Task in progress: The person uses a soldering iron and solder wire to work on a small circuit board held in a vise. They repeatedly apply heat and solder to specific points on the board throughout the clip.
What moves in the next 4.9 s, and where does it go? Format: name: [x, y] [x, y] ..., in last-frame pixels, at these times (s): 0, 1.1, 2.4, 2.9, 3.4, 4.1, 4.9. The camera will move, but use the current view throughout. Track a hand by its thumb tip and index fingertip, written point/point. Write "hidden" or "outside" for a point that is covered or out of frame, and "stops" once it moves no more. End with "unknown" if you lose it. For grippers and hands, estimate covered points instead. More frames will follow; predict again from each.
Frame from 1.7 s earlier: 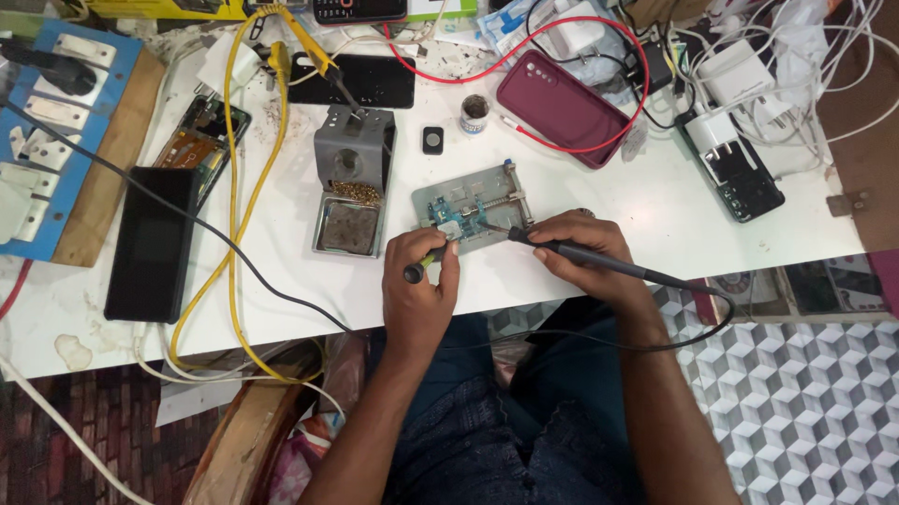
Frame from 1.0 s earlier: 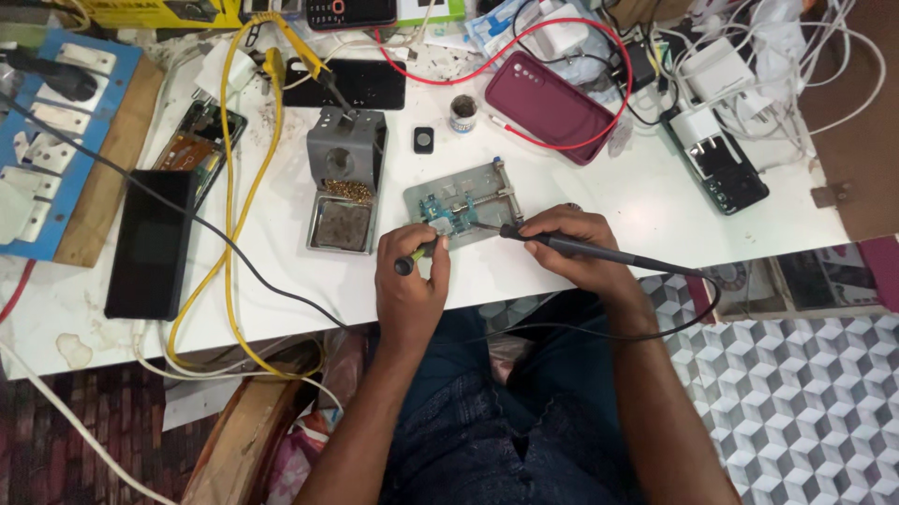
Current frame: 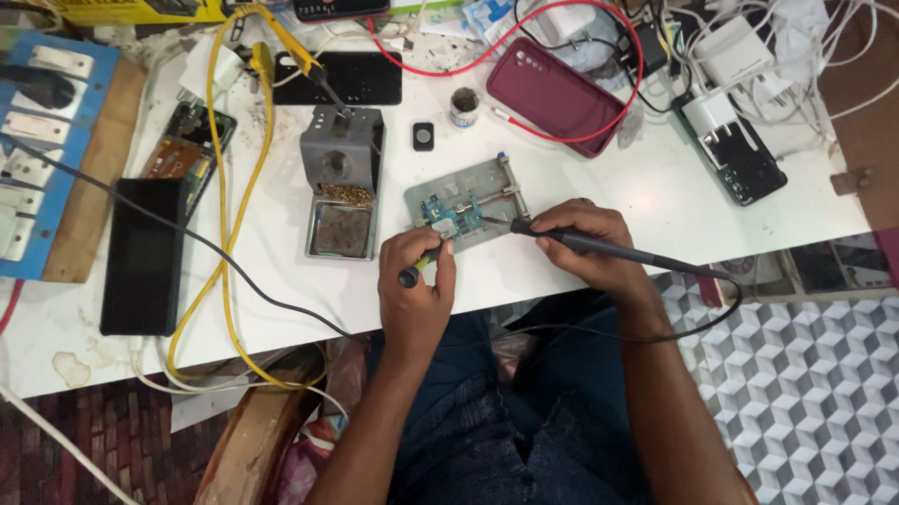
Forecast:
black and grey soldering iron: [586, 243] [583, 245] [582, 248] [581, 251] [571, 252] stops

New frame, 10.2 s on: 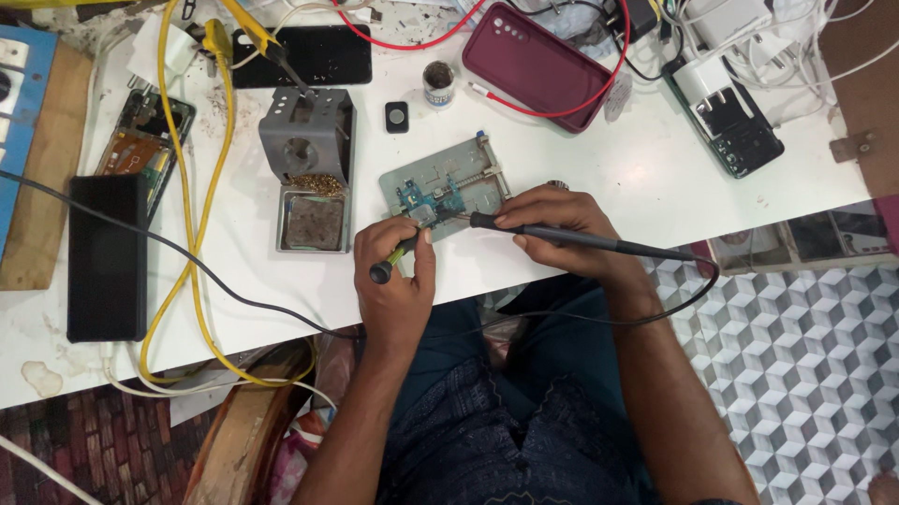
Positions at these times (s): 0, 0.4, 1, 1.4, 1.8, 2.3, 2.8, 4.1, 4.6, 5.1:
black and grey soldering iron: [549, 234] [549, 235] [551, 233] [550, 231] [551, 232] [575, 212] [572, 217] [566, 217] stops
right hand: [521, 244]/[504, 226] [521, 243]/[505, 230] [521, 241]/[507, 230] [520, 241]/[506, 229] [522, 241]/[508, 232] [547, 218]/[535, 202] [544, 224]/[534, 212] [530, 219]/[519, 204] stops

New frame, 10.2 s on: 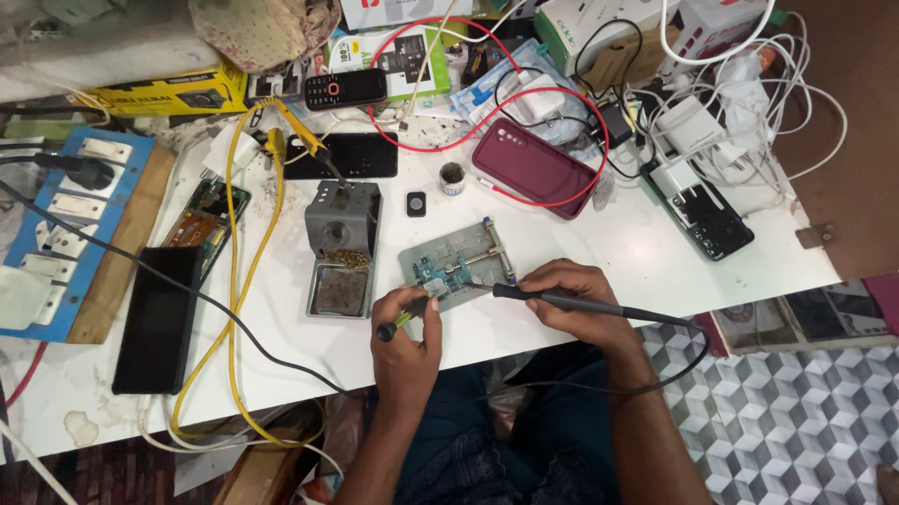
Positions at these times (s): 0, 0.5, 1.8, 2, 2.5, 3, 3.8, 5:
black and grey soldering iron: [563, 302] [563, 301] [563, 300] [563, 300] [573, 294] [614, 258] [584, 280] [571, 285]
right hand: [534, 307]/[525, 292] [531, 307]/[526, 294] [531, 305]/[526, 294] [530, 303]/[526, 292] [538, 293]/[534, 284] [637, 246]/[604, 244] [546, 284]/[546, 270] [536, 290]/[534, 272]

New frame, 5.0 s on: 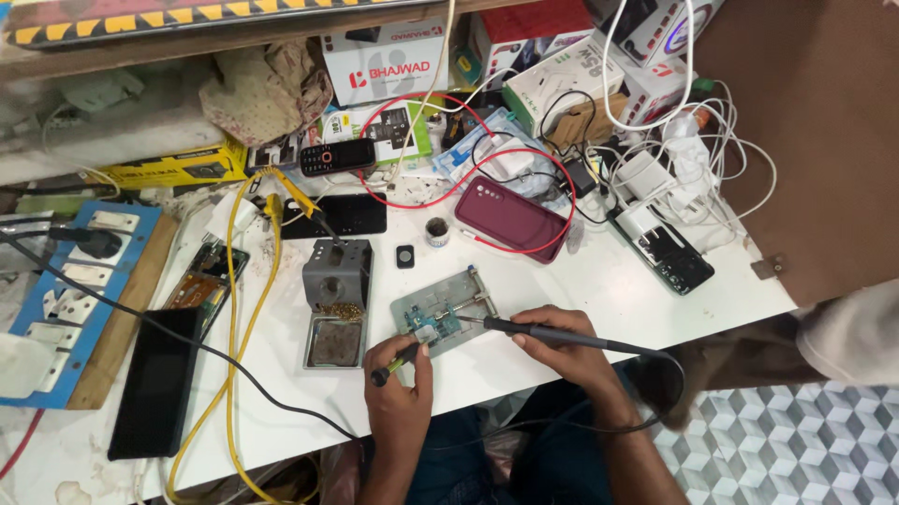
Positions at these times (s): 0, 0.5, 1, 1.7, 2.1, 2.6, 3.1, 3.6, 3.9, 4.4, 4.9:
black and grey soldering iron: [549, 334] [551, 336] [553, 338] [548, 332] [550, 334] [550, 332] [540, 343] stops

